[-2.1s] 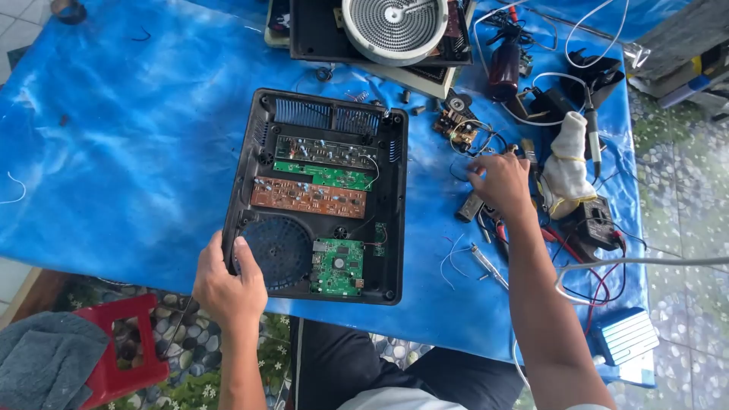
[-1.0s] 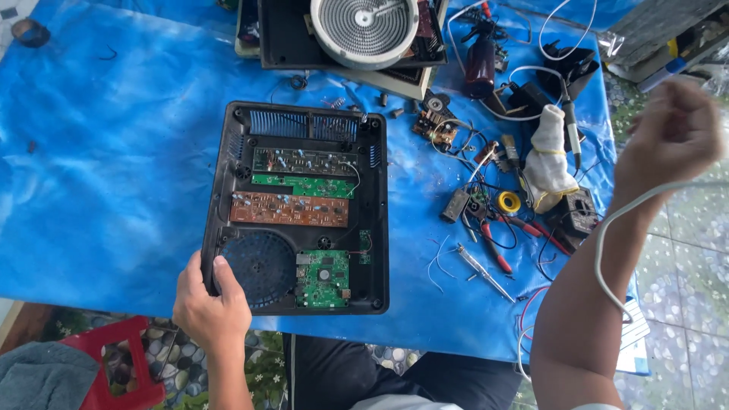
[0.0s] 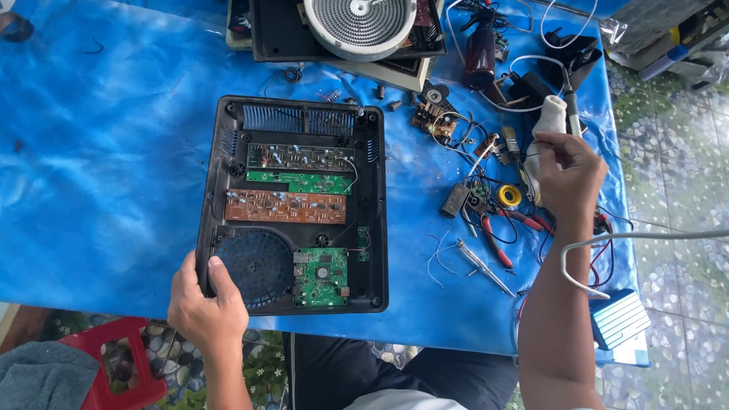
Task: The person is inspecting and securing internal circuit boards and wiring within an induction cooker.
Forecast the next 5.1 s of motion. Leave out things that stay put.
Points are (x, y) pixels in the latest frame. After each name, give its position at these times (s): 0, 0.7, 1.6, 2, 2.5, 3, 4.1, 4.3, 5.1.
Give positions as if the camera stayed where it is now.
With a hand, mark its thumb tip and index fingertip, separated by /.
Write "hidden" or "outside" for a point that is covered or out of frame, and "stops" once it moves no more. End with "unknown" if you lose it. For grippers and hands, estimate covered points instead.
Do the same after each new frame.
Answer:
thin black wire: (527, 157) hidden (435, 357) (443, 320) (462, 317) (481, 314) stops
thin white wire: (428, 264) (428, 264) (428, 264) (428, 264) (428, 264) (428, 264) (438, 251) (425, 256) (363, 319)
left hand: (212, 261)/(197, 252) (252, 284)/(216, 266) (416, 355)/(409, 373) (411, 344)/(401, 366) (414, 349)/(410, 371) (405, 343)/(402, 365) (392, 357)/(403, 353) (374, 348)/(378, 330) (354, 331)/(356, 349)
right hand: (542, 143)/(538, 134) (481, 224)/(474, 219) (448, 337)/(441, 334) (489, 313)/(485, 313) (558, 240)/(582, 216) (460, 335)/(467, 338) (450, 251)/(451, 243) (449, 270)/(450, 257) (371, 344)/(368, 328)

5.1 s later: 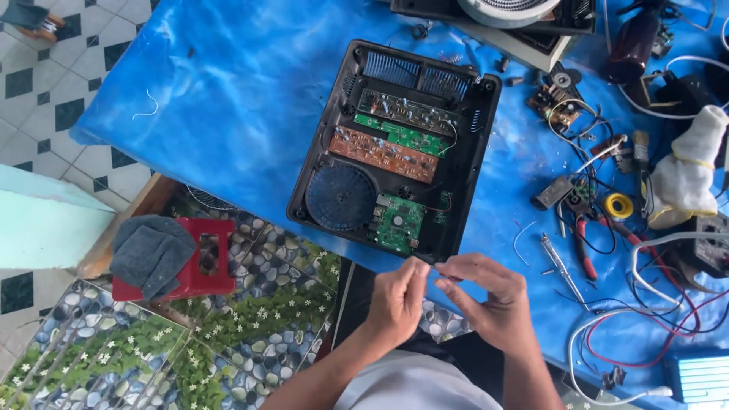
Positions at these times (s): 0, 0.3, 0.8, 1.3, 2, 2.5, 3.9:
thin white wire: (433, 266) (432, 275) (492, 247) (432, 289) (438, 286) (433, 298) (436, 266)
left hand: (424, 272)/(419, 290) (419, 280)/(419, 299) (393, 275)/(386, 297) (425, 291)/(411, 312) (419, 291)/(408, 314) (431, 305)/(412, 316) (384, 273)/(390, 294)
right hand: (438, 287)/(438, 272) (439, 284)/(439, 274) (521, 249)/(524, 251) (439, 293)/(439, 286) (478, 269)/(480, 267) (440, 304)/(436, 294) (462, 270)/(466, 274)

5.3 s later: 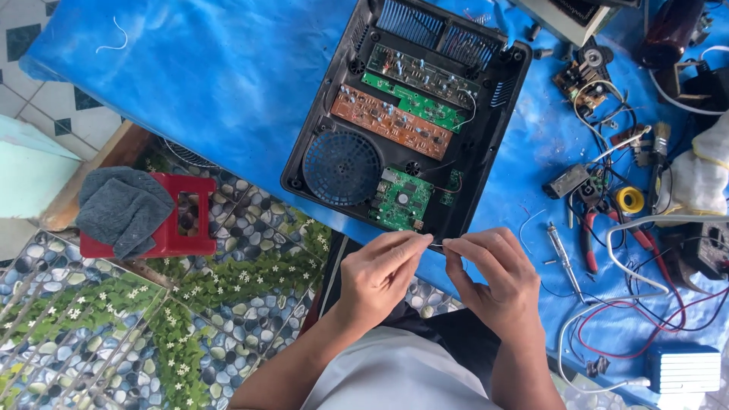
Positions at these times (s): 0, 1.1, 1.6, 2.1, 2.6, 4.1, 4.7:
thin white wire: (436, 244) (427, 283) (438, 233) (436, 184) (438, 184) (444, 190) (445, 191)
left hand: (419, 250)/(426, 237) (411, 260)/(416, 248) (382, 236)/(386, 215) (369, 148)/(383, 115) (372, 164)/(386, 137) stops
right hand: (446, 250)/(447, 243) (438, 272)/(441, 274) (459, 209)/(456, 209) (441, 151)/(442, 147) (444, 152)/(441, 151) (433, 152)/(435, 148) (434, 152)/(435, 148)

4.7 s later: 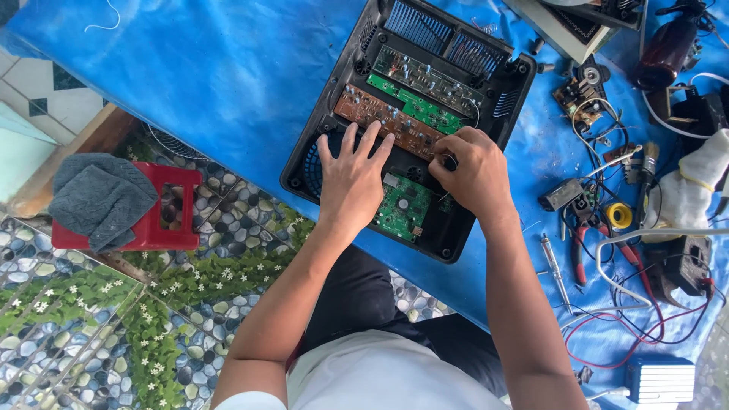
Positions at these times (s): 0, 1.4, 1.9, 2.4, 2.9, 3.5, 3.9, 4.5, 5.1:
thin white wire: (445, 196) hidden (433, 230) (426, 241) (439, 196) (451, 154) stops
left hand: (370, 166)/(389, 141) (418, 200)/(435, 188) (426, 236)/(436, 225) (416, 248)/(423, 240) (373, 229)/(380, 228) (383, 150)/(387, 124) (381, 163)/(393, 140) (378, 164)/(389, 146) (378, 163)/(389, 146)
right hand: (437, 157)/(438, 153) (426, 203)/(424, 199) (435, 233)/(430, 232) (427, 247)/(432, 245) (453, 252)/(451, 254) (460, 154)/(459, 152) (456, 155)/(456, 154) stops

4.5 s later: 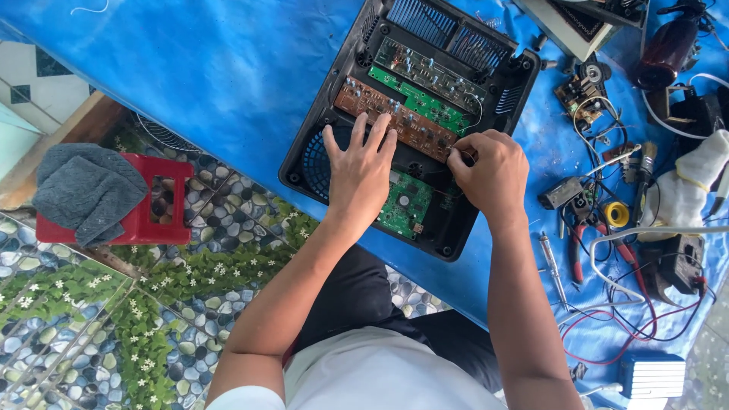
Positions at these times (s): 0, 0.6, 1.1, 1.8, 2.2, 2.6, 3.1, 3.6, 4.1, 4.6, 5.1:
thin white wire: (449, 148) (449, 148) hidden hidden hidden hidden hidden hidden (461, 186) (468, 171) (462, 170)
right hand: (458, 152)/(456, 152) (457, 151)/(456, 150) (456, 151)/(453, 148) (455, 150)/(449, 149) (455, 149)/(450, 150) (454, 150)/(450, 149) (454, 148)/(448, 147) (452, 149)/(450, 147) (460, 155)/(459, 136) (477, 179)/(464, 168) (472, 177)/(459, 163)

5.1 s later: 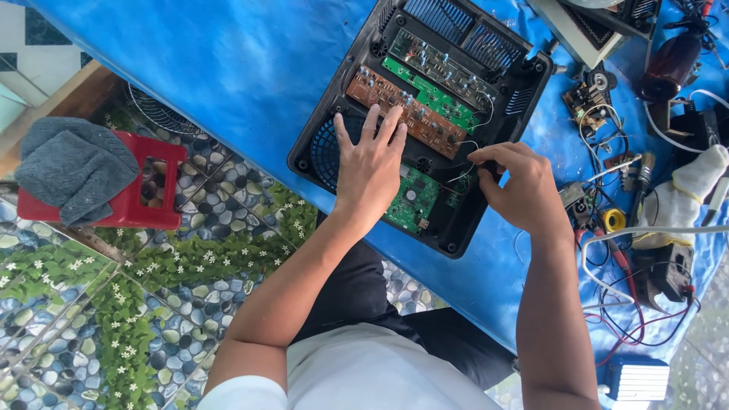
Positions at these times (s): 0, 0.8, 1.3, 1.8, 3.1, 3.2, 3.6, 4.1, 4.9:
thin white wire: (472, 165) (443, 178) (440, 178) (448, 177) (446, 225) (449, 229) (447, 244) (449, 249) (445, 251)
left hand: (389, 151)/(401, 134) (390, 152)/(403, 134) (390, 153)/(403, 134) (391, 152)/(403, 134) (440, 227)/(445, 214) (435, 228)/(443, 220) (419, 237)/(435, 224) (433, 249)/(432, 262) (434, 258)/(436, 263)
right hand: (481, 174)/(470, 158) (451, 178)/(443, 172) (451, 178)/(444, 172) (458, 177)/(450, 171) (442, 231)/(450, 226) (456, 234)/(459, 232) (460, 244)/(463, 243) (467, 253)/(471, 254) (459, 255)/(463, 256)

